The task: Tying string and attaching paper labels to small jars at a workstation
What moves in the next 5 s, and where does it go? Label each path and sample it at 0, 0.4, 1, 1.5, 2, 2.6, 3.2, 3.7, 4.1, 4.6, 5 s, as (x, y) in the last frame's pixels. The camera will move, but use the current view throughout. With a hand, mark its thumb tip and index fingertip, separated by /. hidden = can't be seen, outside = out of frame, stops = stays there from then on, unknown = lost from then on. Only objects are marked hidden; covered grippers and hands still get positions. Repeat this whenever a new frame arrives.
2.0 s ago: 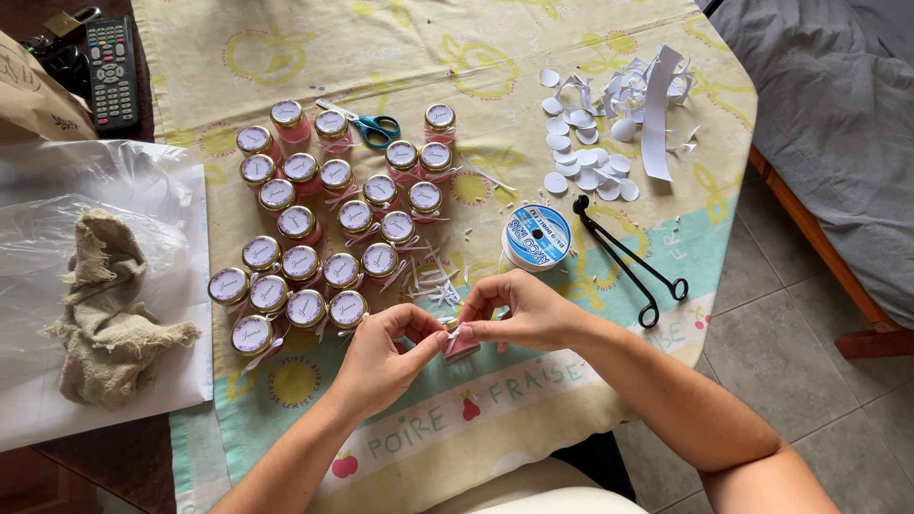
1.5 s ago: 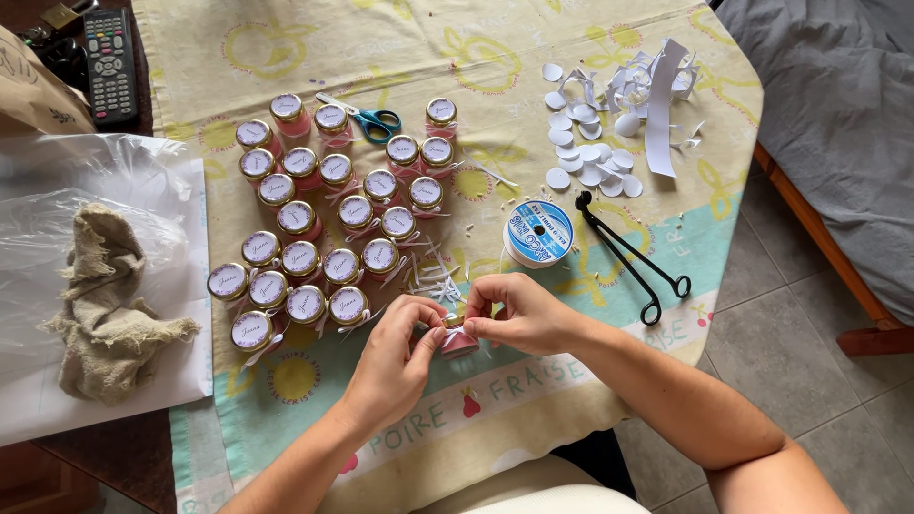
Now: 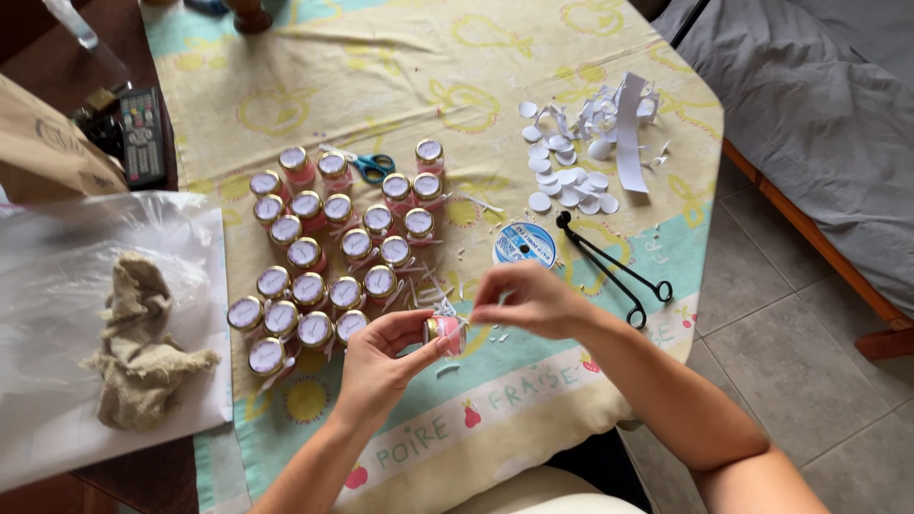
small pink jar with gold lid: (444, 334) (427, 309) (428, 314) (437, 327) (429, 323) (427, 325) (342, 275) (258, 244) (268, 250) stops
small pink jar with gold lid: (308, 210) (308, 210) (308, 210) (308, 210) (308, 210) (308, 210) (308, 210) (308, 210) (308, 210) (347, 230) (381, 248)
black wick trimmer scissors: (614, 267) (614, 267) (609, 256) (565, 328) (534, 348) (522, 354) (621, 255) (622, 256) (615, 256) (628, 257) (628, 257)
left hand: (452, 345)/(433, 312) (440, 322)/(430, 296) (430, 325)/(419, 300) (439, 342)/(428, 309) (438, 342)/(422, 308) (440, 341)/(420, 308) (356, 288)/(346, 270) (281, 257)/(261, 241) (271, 218)/(264, 197) (314, 209)/(315, 202) (356, 259)/(382, 233)
right hand: (471, 319)/(473, 311) (602, 286)/(600, 266) (642, 303)/(642, 276) (612, 380)/(594, 329) (591, 403)/(576, 349) (574, 393)/(575, 379) (651, 304)/(653, 287) (632, 299)/(658, 264) (622, 283)/(636, 255) (589, 293)/(589, 293) (585, 296)/(586, 299)

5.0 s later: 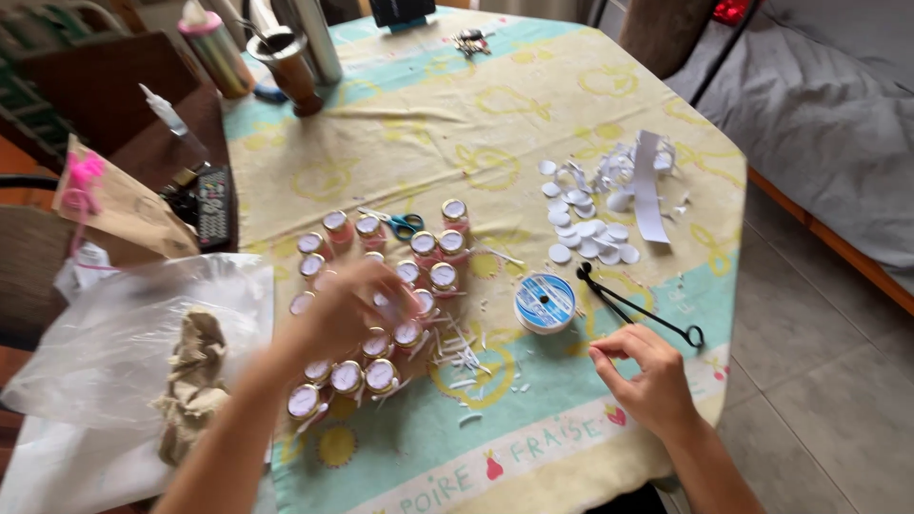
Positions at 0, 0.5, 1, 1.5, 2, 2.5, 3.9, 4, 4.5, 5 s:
small pink jar with gold lid: (398, 304) (501, 429) stops
black wick trimmer scissors: (634, 310) (634, 310) (634, 310) (634, 310) (634, 310) (634, 310) (620, 302) (628, 298) (573, 376) (556, 372)
ribbon spool with blue label: (544, 303) (544, 303) (544, 303) (544, 303) (532, 311) (526, 314) (534, 317) stops
length of thin white ribbon: hidden hidden hidden hidden (434, 384) (401, 414) (455, 410) (458, 409) (452, 410) (451, 418)
left hand: (376, 315)/(399, 291) (523, 338)/(510, 322) (547, 232)/(556, 237) (438, 402)/(442, 413) (359, 443)/(362, 450) (311, 472)/(313, 484) (494, 338)/(504, 336) (491, 348)/(502, 336) (494, 350)/(509, 322) (491, 357)/(508, 327)
right hand: (594, 349)/(595, 352) (593, 352)/(594, 351) (600, 345)/(601, 347) (620, 336)/(619, 341) (519, 343)/(535, 285) (521, 348)/(511, 292) (667, 343)/(661, 326) (665, 344)/(669, 334) (623, 395)/(611, 413) (605, 398)/(609, 404)

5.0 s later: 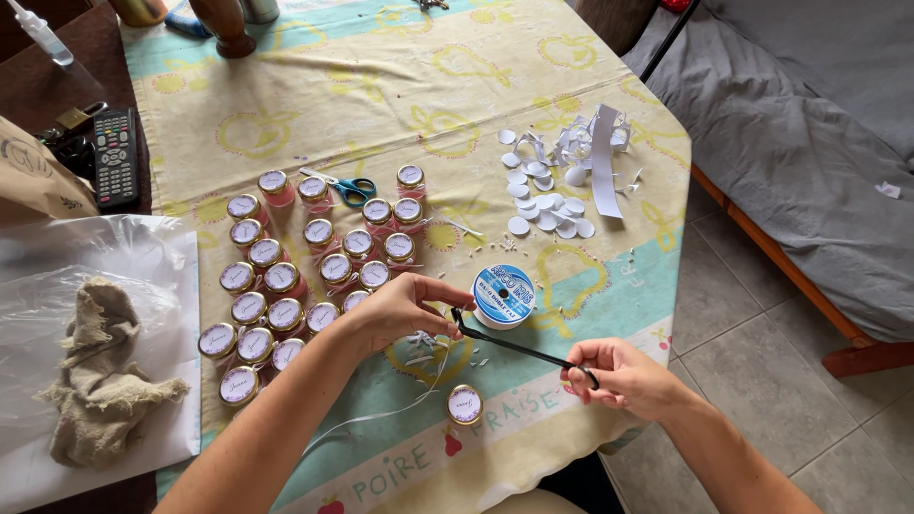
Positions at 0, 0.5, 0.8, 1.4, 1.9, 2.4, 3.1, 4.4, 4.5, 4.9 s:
black wick trimmer scissors: (523, 350) (529, 351) (524, 352) (587, 290) (595, 292) stops
length of thin white ribbon: (414, 400) (410, 402) (410, 403) (403, 398) hidden hidden (465, 378) (466, 464) stops
left hand: (457, 336)/(474, 304) (461, 332)/(475, 298) (460, 334)/(476, 301) (453, 332)/(461, 280) (476, 328)/(490, 265) (384, 416)/(399, 384) (423, 395)/(425, 393) (476, 477)/(477, 490) (476, 474)/(476, 492) (472, 465)/(474, 477)
right hand: (567, 375)/(571, 380) (585, 371)/(565, 388) (578, 374)/(565, 389) (616, 337)/(620, 322) (495, 404)/(481, 328) (484, 413)/(472, 414) (500, 365)/(510, 369) (454, 437)/(476, 402) (447, 434)/(476, 406) (457, 420)/(456, 401)

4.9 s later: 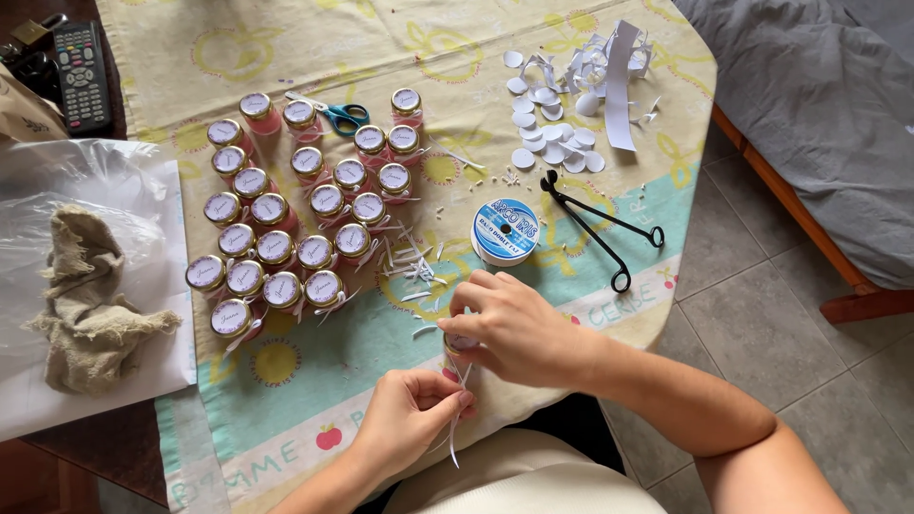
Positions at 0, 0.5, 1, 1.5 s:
length of thin white ribbon: (460, 395) (479, 395) stops
left hand: (469, 397)/(471, 408) (487, 387)/(497, 396) (464, 420)/(496, 402) (492, 415)/(494, 412)
right hand: (454, 353)/(453, 335) (469, 375)/(480, 374) (487, 401)/(476, 391) (500, 387)/(479, 382)

